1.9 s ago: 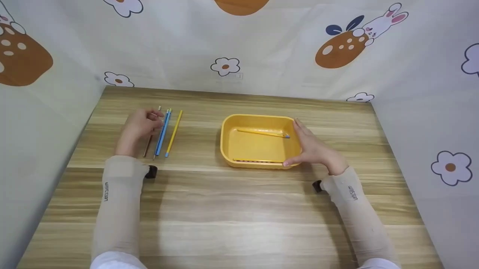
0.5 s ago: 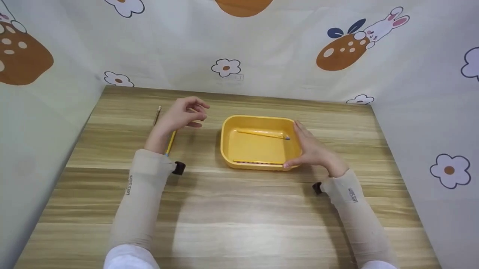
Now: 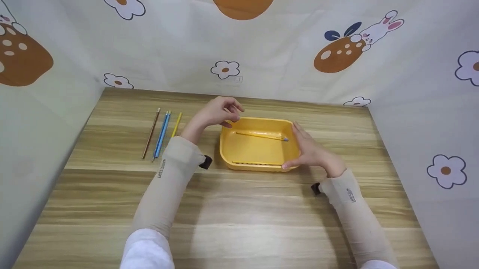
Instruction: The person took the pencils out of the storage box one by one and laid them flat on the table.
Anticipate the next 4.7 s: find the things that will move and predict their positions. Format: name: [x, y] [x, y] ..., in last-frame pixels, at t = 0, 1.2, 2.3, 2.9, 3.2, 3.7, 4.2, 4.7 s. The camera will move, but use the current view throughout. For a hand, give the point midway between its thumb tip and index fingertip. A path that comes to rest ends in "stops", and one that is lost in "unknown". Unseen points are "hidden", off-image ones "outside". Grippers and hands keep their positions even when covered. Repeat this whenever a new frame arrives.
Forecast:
purple pencil with white spots: [257, 164] [257, 164] [263, 158] [261, 142] [260, 137] [255, 126] [241, 114] [197, 103]
left hand: [238, 117] [262, 144] [254, 163] [253, 147] [252, 143] [247, 133] [233, 124] [191, 113]

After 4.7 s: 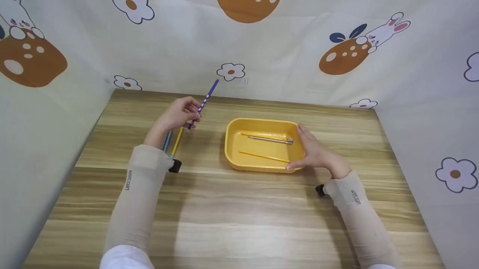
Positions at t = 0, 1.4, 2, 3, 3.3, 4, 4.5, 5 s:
purple pencil with white spots: [203, 105] [149, 129] stops
left hand: [197, 114] [143, 138] [144, 140] [185, 108] [204, 104] [255, 108] [274, 108] [275, 134]

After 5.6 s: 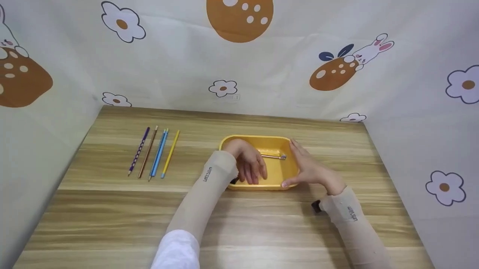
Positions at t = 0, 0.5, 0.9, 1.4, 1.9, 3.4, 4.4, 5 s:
yellow pencil with blue eraser: [260, 177] [261, 181] [262, 183] [266, 166] [268, 141] [138, 135] [132, 143] [128, 150]
left hand: [259, 179] [262, 185] [260, 185] [263, 168] [265, 144] [133, 137] [127, 144] [201, 121]

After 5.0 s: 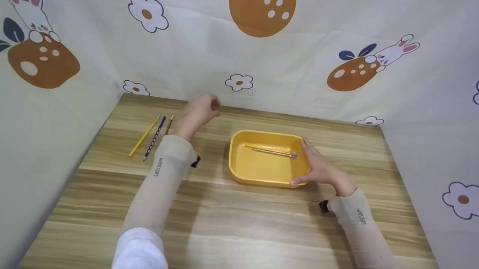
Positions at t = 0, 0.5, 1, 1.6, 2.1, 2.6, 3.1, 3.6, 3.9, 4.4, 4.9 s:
yellow pencil with blue eraser: [271, 151] [271, 151] [271, 151] [270, 158] [266, 176] [267, 182] [272, 166] [273, 151] [267, 136] [229, 106] [165, 103]
left hand: [216, 114] [276, 131] [277, 149] [263, 153] [259, 172] [267, 183] [270, 171] [268, 154] [262, 140] [226, 110] [165, 104]

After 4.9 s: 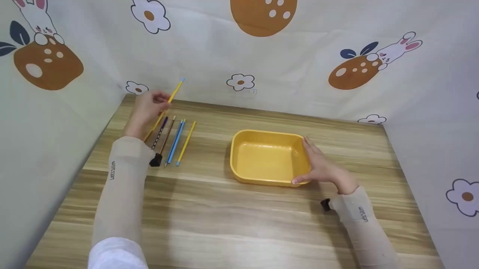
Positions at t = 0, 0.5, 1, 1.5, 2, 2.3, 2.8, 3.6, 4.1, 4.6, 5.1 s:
yellow pencil with blue eraser: [168, 103] [141, 116] [138, 131] stops
left hand: [167, 104] [139, 118] [135, 134] [135, 136] [137, 132] [152, 120] [193, 106] [261, 129] [282, 140] [284, 151] [273, 171]

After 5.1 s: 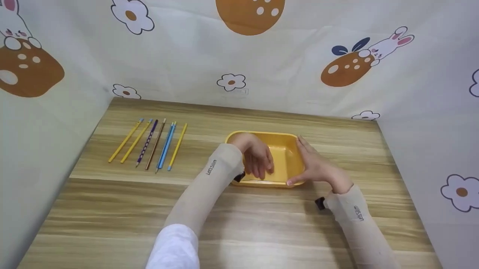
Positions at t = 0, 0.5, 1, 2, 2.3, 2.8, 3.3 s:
shiny silver pencil: [265, 182] hidden hidden [263, 146] [247, 127] [201, 124] [191, 144]
left hand: [268, 172] [264, 184] [261, 185] [257, 150] [240, 134] [196, 130] [183, 149]

